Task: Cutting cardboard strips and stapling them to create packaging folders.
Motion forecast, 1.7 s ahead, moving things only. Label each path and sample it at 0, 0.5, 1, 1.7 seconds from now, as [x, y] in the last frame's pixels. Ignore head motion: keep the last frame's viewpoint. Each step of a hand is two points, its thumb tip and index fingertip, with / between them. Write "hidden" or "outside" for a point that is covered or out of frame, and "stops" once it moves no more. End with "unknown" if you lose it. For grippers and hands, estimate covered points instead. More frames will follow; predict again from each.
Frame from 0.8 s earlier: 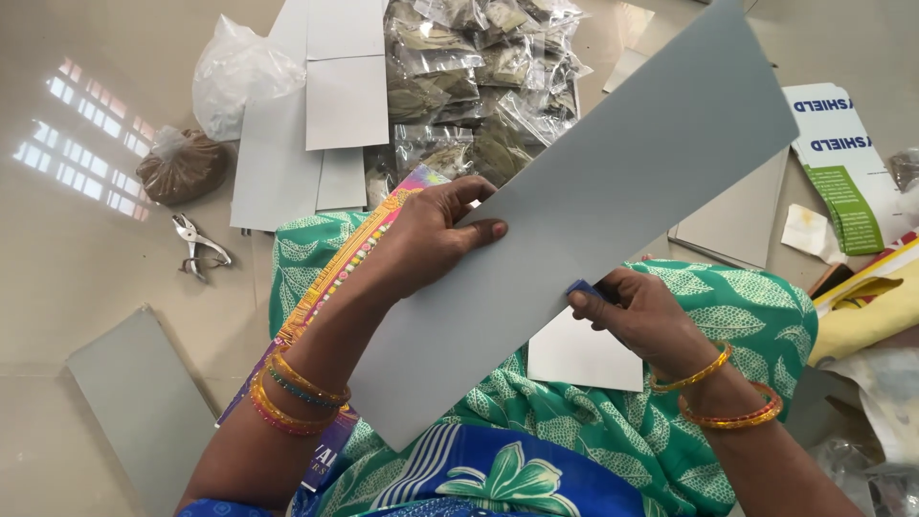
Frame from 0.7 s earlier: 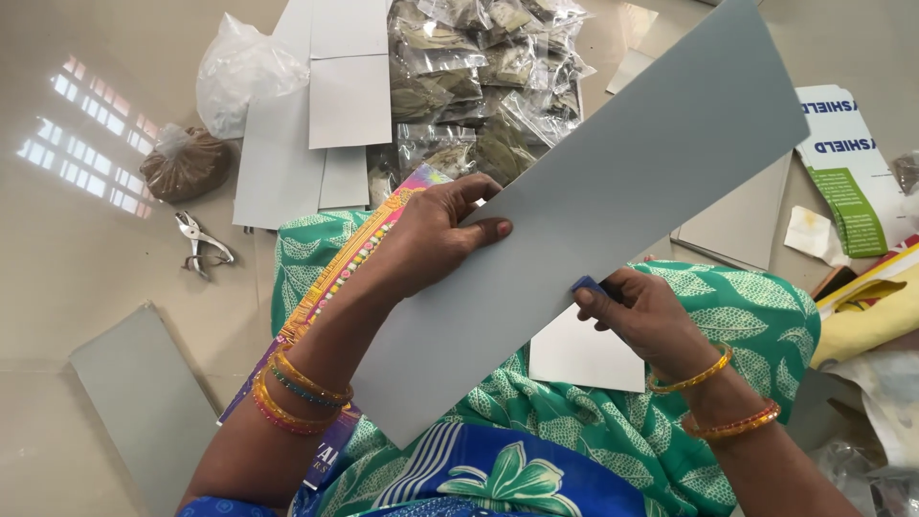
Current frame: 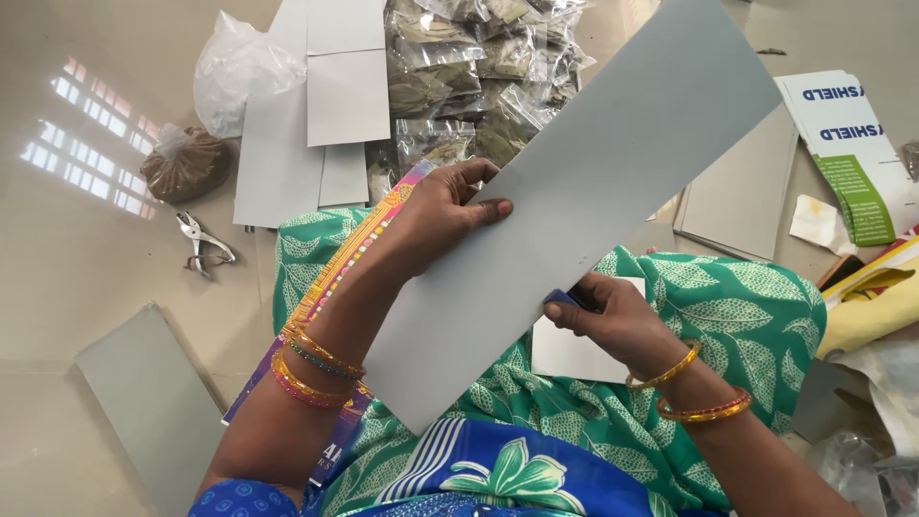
long grey-white cardboard strips: [560, 218] [520, 243] [504, 270] [496, 254]
blue stapler: [572, 307] [580, 322] [588, 354] [592, 358]
left hand: [509, 207]/[511, 197] [484, 235]/[492, 217] [471, 237]/[483, 233] [463, 225]/[474, 219]
right hand: [548, 312]/[547, 303] [552, 296]/[549, 307] [572, 325]/[558, 339] [573, 341]/[561, 334]

